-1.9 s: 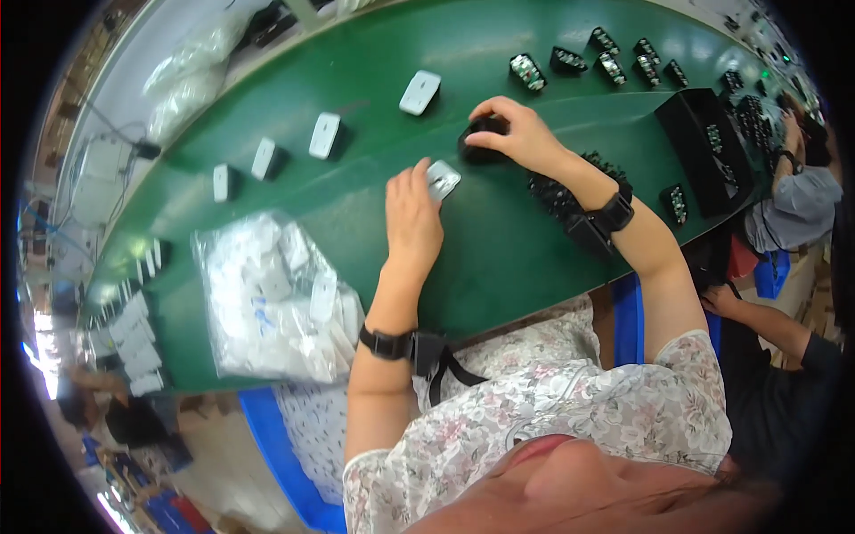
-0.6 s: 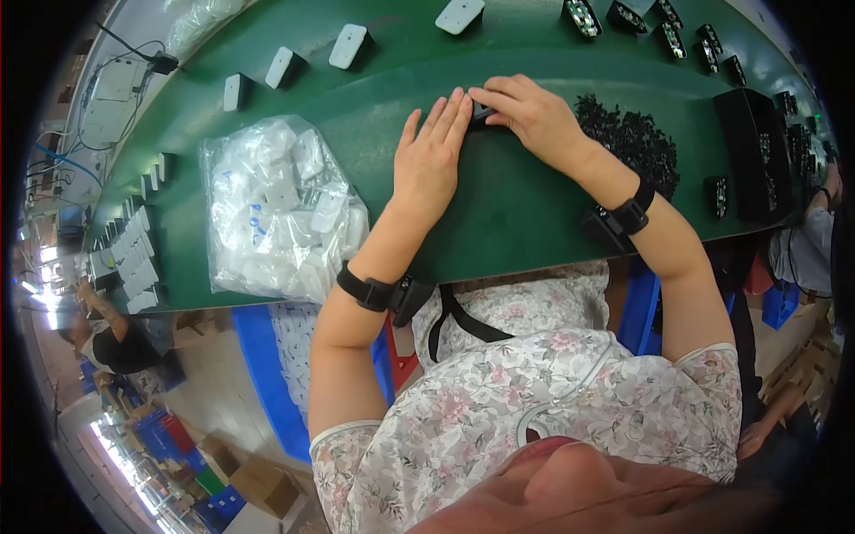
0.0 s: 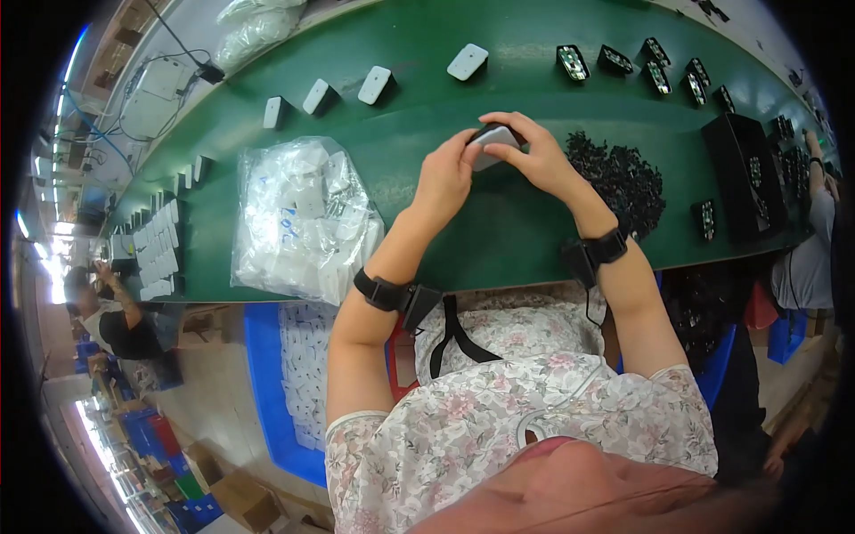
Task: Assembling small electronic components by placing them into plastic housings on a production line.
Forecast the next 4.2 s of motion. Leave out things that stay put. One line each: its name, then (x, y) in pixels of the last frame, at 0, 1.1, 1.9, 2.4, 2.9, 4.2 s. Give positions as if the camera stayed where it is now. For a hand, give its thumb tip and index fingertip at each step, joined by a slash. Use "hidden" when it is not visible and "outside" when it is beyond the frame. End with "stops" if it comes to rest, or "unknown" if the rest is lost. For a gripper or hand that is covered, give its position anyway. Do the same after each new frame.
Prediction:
white plastic cover: (493, 147) (504, 54) stops
white plastic cover: hidden hidden hidden (502, 142) (523, 155) (513, 144)
small black pin: hidden hidden hidden (538, 118) (531, 122) (506, 154)
left hand: (478, 147)/(475, 131) (516, 115)/(493, 111) (299, 202)/(289, 195) (487, 142)/(487, 129) (507, 156)/(502, 151) (506, 157)/(504, 153)
right hand: (491, 147)/(486, 117) (576, 142)/(586, 136) (575, 111)/(574, 105) (545, 117)/(545, 112) (537, 127)/(539, 125) (515, 153)/(518, 152)

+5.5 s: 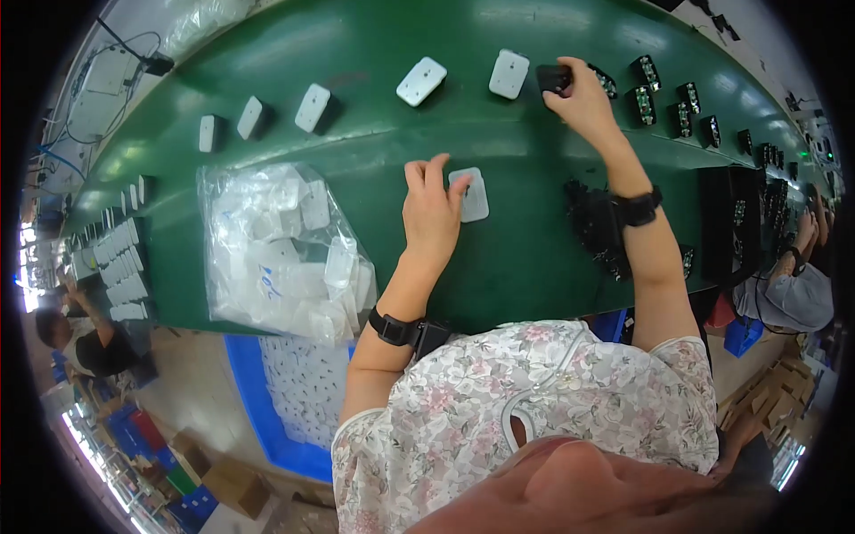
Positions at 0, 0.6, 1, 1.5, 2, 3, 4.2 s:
white plastic cover: (508, 73) (508, 73) (508, 73) (508, 73) (508, 73) (483, 72) (514, 179)
white plastic cover: (468, 195) (483, 197) (480, 196) (476, 195) (471, 194) (340, 95) (316, 106)
black housing with circuit board: (554, 79) (511, 178) (482, 196) (477, 199) (472, 173) hidden hidden
left hand: (465, 177)/(447, 162) (457, 207)/(465, 171) (449, 216)/(473, 185) (461, 224)/(466, 186) (457, 192)/(446, 172) (339, 103)/(334, 115) (506, 190)/(494, 158)
right hand: (548, 96)/(561, 62) (527, 186)/(518, 160) (499, 205)/(485, 181) (496, 201)/(478, 182) (482, 187)/(471, 149) (518, 66)/(504, 52) (530, 211)/(515, 149)

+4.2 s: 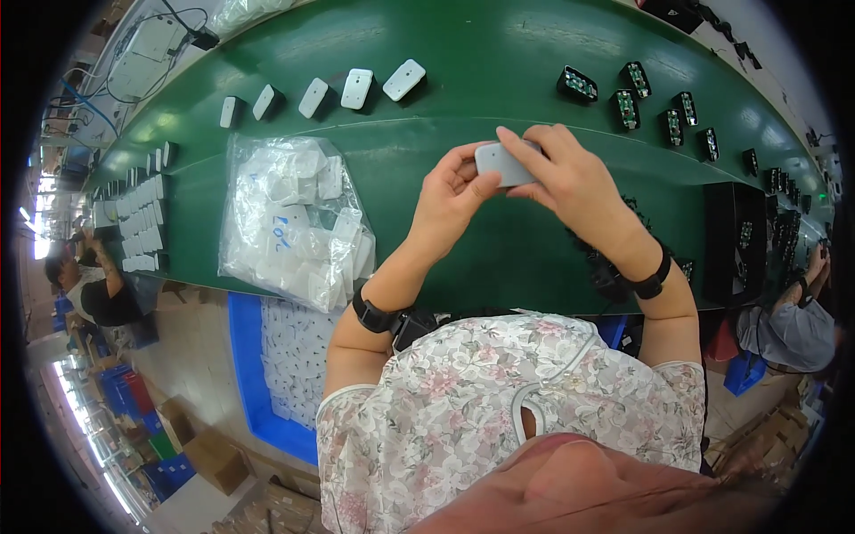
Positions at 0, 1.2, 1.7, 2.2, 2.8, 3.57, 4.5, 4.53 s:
white plastic cover: (505, 164) (471, 81) (460, 72) (437, 73) stops
left hand: (496, 173)/(491, 147) (460, 86)/(452, 84) (449, 77)/(433, 92) (299, 191)/(292, 203) (312, 191)/(311, 177) (505, 199)/(503, 192) (499, 196)/(498, 194) (498, 195)/(497, 195)
right hand: (519, 196)/(506, 136) (603, 147)/(612, 127) (625, 222)/(633, 217) (627, 211)/(632, 212) (616, 203)/(618, 198) (531, 189)/(532, 185) (511, 197)/(518, 200) (511, 198)/(517, 201)

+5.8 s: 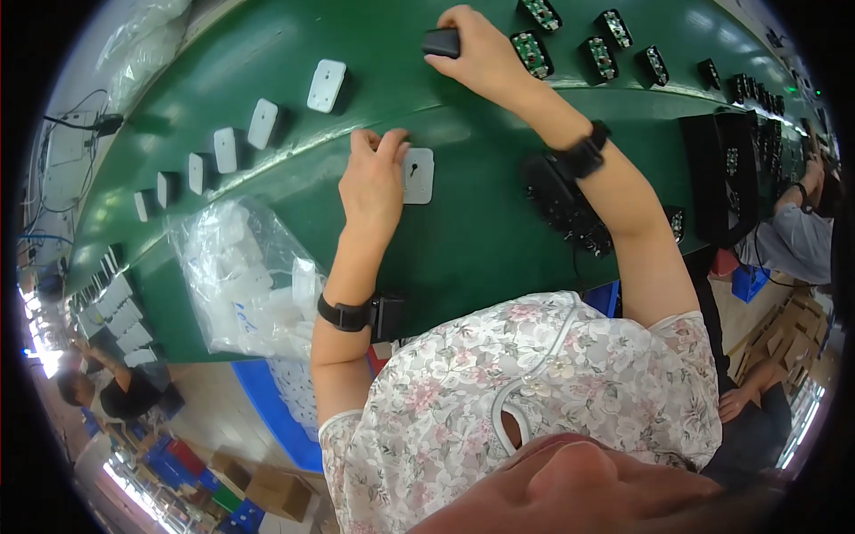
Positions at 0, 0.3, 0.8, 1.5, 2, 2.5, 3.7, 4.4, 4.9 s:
white plastic cover: (415, 175) (425, 168) (424, 164) (421, 157) (446, 84) (389, 52) (356, 77) stops
black housing with circuit board: (444, 43) (484, 121) (422, 181) (416, 145) hidden hidden hidden hidden hidden
clear bag of white covers: (248, 278) (248, 278) (248, 278) (248, 278) (248, 278) (248, 278) (246, 301) (258, 286) (254, 282)
left hand: (411, 151)/(401, 136) (429, 182)/(417, 146) (395, 192)/(414, 155) (420, 156)/(410, 132) (421, 87)/(420, 86) (376, 66)/(354, 74) (168, 322)/(176, 320) (282, 233)/(270, 224) (374, 255)/(368, 223)
right hand: (445, 61)/(446, 21) (500, 125)/(492, 96) (453, 175)/(433, 148) (447, 145)/(431, 110) (530, 97)/(525, 57) (556, 161)/(553, 150) (571, 135)/(573, 129) (557, 147)/(553, 136) (495, 178)/(488, 160)

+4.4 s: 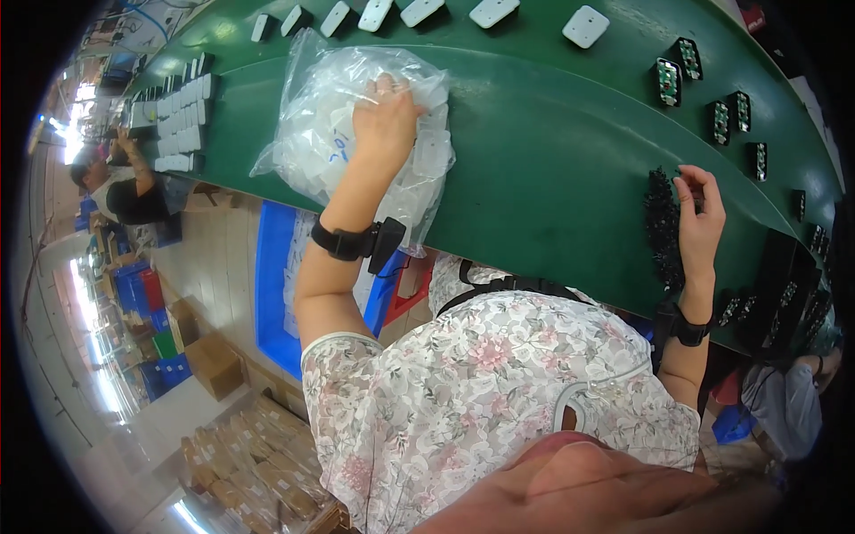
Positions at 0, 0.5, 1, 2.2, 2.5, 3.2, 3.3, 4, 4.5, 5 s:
white plastic cover: hidden (545, 168) (622, 152) (624, 158) (627, 165) (570, 110) (584, 110) hidden hidden (600, 108)
black housing with circuit board: (667, 81) (667, 81) (667, 81) (667, 81) (667, 81) (642, 84) (650, 112) (587, 129) (582, 124) (596, 99)
small black pin: hidden (624, 162) (604, 155) (600, 170) (593, 173) (550, 114) (565, 115) hidden hidden hidden
left hand: (412, 106)/(407, 92) (504, 163)/(521, 131) (595, 158)/(602, 154) (593, 169)/(592, 165) (587, 168)/(590, 165) (556, 131)/(547, 96) (559, 142)/(558, 103) (545, 139)/(578, 120) (541, 145)/(573, 120) (571, 115)/(568, 94)
right hand: (682, 178)/(683, 169) (637, 164)/(637, 148) (616, 162)/(620, 151) (620, 174)/(638, 165) (602, 178)/(619, 176) (631, 84)/(649, 63) (643, 114)/(656, 91) (599, 145)/(590, 122) (603, 151)/(588, 125) (599, 116)/(598, 81)

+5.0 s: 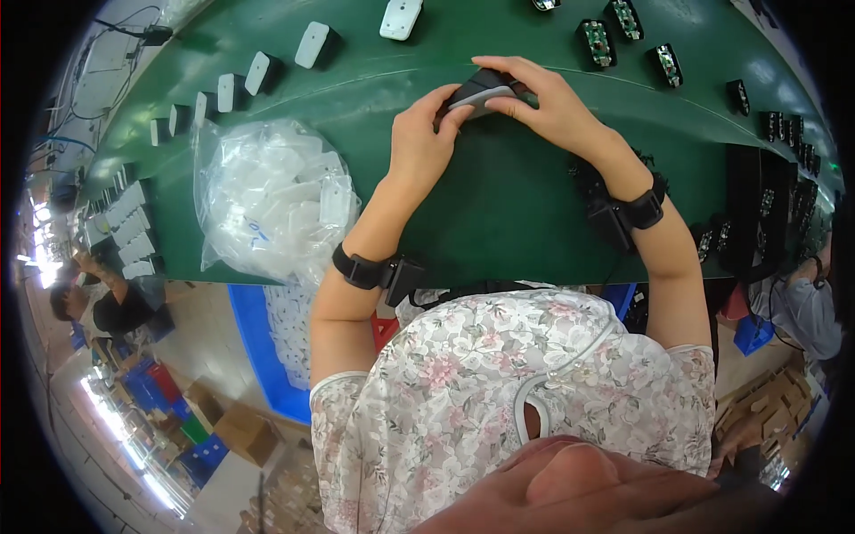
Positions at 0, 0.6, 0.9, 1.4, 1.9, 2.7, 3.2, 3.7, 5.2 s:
white plastic cover: (481, 99) (476, 15) (472, 16) (449, 19) stops
white plastic cover: hidden hidden hidden hidden hidden (528, 164) (522, 131) (523, 134) (444, 117)
black housing with circuit board: (545, 3) (545, 3) (545, 3) (545, 3) (545, 3) (545, 3) (545, 3) (545, 3) (486, 9)
small black pin: hidden hidden hidden hidden hidden (534, 146) (529, 130) (517, 146) (441, 114)
left hand: (466, 109)/(457, 87) (463, 19)/(458, 27) (457, 24)/(430, 26) (332, 202)/(328, 193) (291, 153)/(270, 133) (516, 152)/(529, 138) (507, 145)/(509, 125) (513, 151)/(513, 149) (451, 143)/(430, 109)
right hand: (493, 101)/(481, 62) (628, 76)/(624, 62) (604, 121)/(606, 110) (627, 137)/(628, 131) (634, 130)/(638, 128) (546, 140)/(548, 126) (542, 138)/(551, 136) (529, 147)/(536, 147) (512, 24)/outside

